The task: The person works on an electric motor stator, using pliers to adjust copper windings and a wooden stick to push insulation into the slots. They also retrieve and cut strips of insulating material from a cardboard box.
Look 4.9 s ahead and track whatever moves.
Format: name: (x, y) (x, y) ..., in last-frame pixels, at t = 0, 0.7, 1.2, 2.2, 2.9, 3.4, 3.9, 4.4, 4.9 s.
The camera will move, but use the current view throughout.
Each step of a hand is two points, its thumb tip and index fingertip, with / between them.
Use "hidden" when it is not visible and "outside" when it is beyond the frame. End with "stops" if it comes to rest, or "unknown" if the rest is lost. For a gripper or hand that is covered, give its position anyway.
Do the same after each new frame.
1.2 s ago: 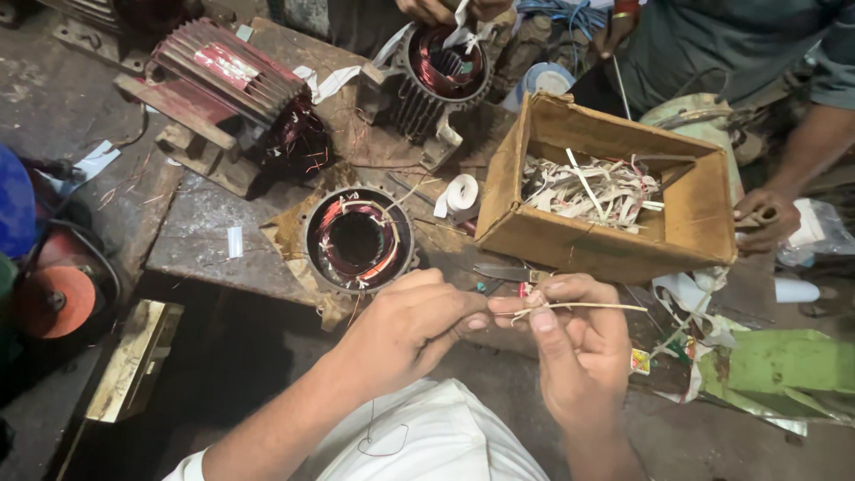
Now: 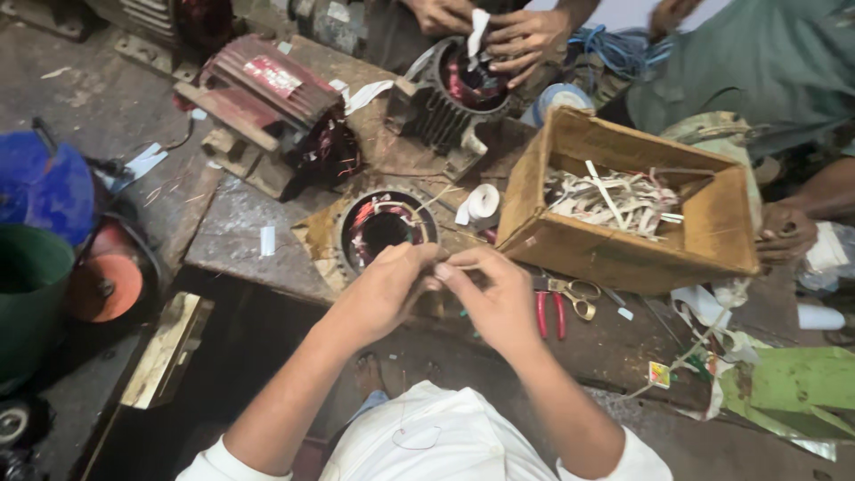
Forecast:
brass-handled scissors: (558, 287) (558, 287) (558, 287) (592, 355) (695, 437) (676, 398) (619, 333) (609, 306) (624, 309)
long cream insulation sleeve: (692, 347) (692, 347) (692, 347) (692, 347) (721, 299) (838, 169) (688, 183) (694, 175) (654, 177)
thin copper lead wire: (402, 408) (399, 380) (308, 294) (643, 280) (567, 266) (787, 177) hidden hidden hidden
left hand: (439, 279)/(443, 247) (383, 276)/(373, 280) (363, 261)/(350, 253) (645, 268)/(644, 256) (729, 344)/(746, 322) (792, 125)/(763, 89) (594, 239)/(594, 227) (601, 237)/(598, 230) (595, 248)/(591, 246)
right hand: (442, 273)/(449, 265) (448, 391)/(435, 371) (525, 365)/(527, 342) (600, 380)/(610, 380) outside (684, 455)/(662, 444) (630, 376)/(605, 374) (608, 349)/(599, 356) (623, 351)/(611, 362)

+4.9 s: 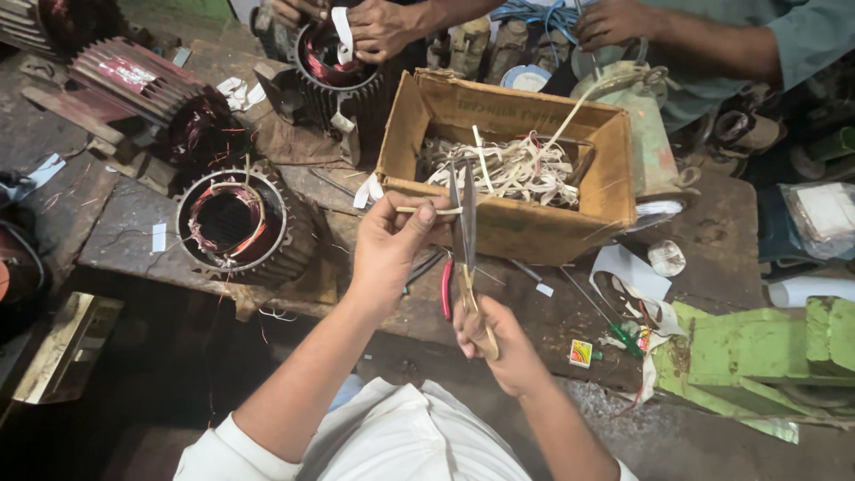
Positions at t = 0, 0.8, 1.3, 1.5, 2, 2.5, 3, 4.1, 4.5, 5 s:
brass-handled scissors: (466, 274) (481, 322) (470, 329) (477, 296) (484, 269) stops
short cream sleeve piece: (430, 210) (438, 278) (405, 281) (396, 302) (341, 307) (352, 281) (274, 267) (204, 273) (199, 259) (190, 273)
thin copper lead wire: hidden (340, 248) (439, 231) (438, 234) (403, 245) (174, 384) (115, 395) (155, 357) (257, 270) (200, 372)
left hand: (426, 209)/(427, 209) (441, 284)/(442, 268) (407, 286)/(408, 275) (397, 308)/(402, 292) (330, 310)/(327, 289) (176, 309)/(136, 284) (164, 340)/(194, 344) (166, 275)/(163, 247) (193, 269)/(190, 238) (195, 261)/(185, 243)
right hand: (468, 319)/(471, 334) (474, 380)/(496, 355) (473, 364)/(482, 364) (477, 317)/(494, 307) (384, 325)/(378, 295) (352, 290)/(347, 276) (265, 278)/(268, 258) (190, 286)/(182, 269) (166, 257)/(174, 242) (351, 281)/(364, 288)

